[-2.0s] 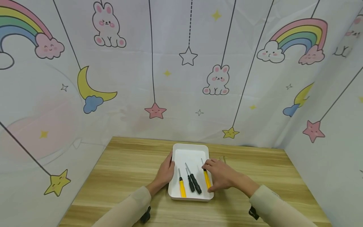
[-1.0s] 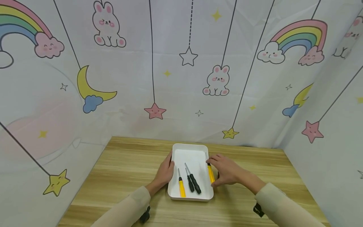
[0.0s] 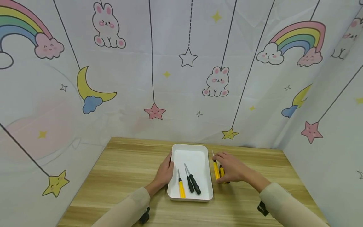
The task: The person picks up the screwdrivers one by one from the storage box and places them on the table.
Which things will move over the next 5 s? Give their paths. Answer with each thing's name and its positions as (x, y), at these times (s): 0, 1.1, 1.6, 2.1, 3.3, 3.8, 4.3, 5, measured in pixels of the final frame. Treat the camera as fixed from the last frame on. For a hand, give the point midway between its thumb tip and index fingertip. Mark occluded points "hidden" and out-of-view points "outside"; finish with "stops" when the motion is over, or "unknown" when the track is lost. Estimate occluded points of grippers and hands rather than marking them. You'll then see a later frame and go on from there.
yellow-handled screwdriver: (216, 168) (218, 166) (221, 166) (222, 166) (228, 168) stops
right hand: (210, 168) (215, 167) (217, 166) (220, 167) (225, 170) (225, 173) stops

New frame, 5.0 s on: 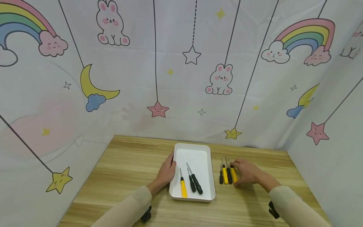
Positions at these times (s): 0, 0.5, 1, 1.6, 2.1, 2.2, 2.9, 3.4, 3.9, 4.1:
right hand: (228, 173) (227, 169) (219, 165) (214, 165) (211, 166) (210, 166) (205, 169) (201, 171) (199, 174) (197, 175)

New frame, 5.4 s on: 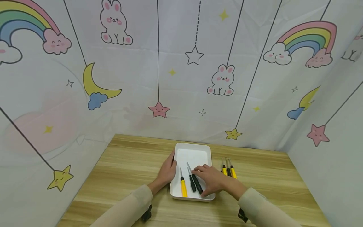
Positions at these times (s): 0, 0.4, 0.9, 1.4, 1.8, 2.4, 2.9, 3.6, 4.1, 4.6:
large black screwdriver: (196, 180) (196, 180) (195, 180) (196, 180) (196, 179) (200, 176) (205, 172) (210, 170) (213, 169) (216, 168)
right hand: (192, 182) (192, 183) (191, 183) (192, 183) (192, 181) (195, 178) (200, 174) (205, 171) (208, 170) (210, 168)

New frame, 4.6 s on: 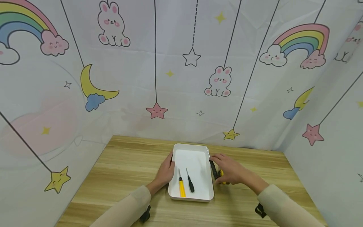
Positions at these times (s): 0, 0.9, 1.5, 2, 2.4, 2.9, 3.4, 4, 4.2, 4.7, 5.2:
large black screwdriver: (214, 168) (219, 166) (225, 165) (228, 165) (230, 165) (232, 166) (234, 166) (236, 169) (236, 171) stops
right hand: (208, 168) (214, 168) (219, 167) (222, 167) (224, 167) (226, 167) (228, 168) (230, 171) (230, 173) stops

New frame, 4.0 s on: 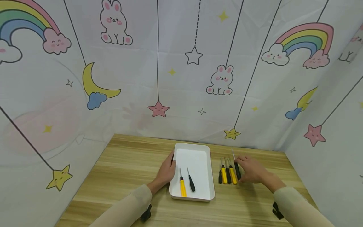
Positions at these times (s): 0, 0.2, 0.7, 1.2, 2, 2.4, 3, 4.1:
right hand: (231, 171) (232, 173) (232, 175) (232, 175) (230, 170) (222, 168) (215, 168) (202, 172)

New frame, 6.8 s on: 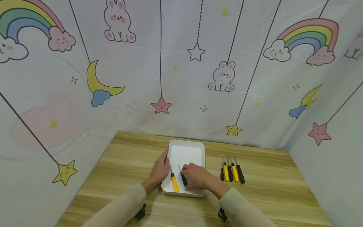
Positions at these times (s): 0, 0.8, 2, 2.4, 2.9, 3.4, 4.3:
small black screwdriver: (184, 178) (183, 178) (184, 177) (184, 177) (185, 176) (191, 174) (196, 168)
right hand: (179, 181) (178, 181) (178, 181) (178, 181) (179, 180) (183, 177) (190, 171)

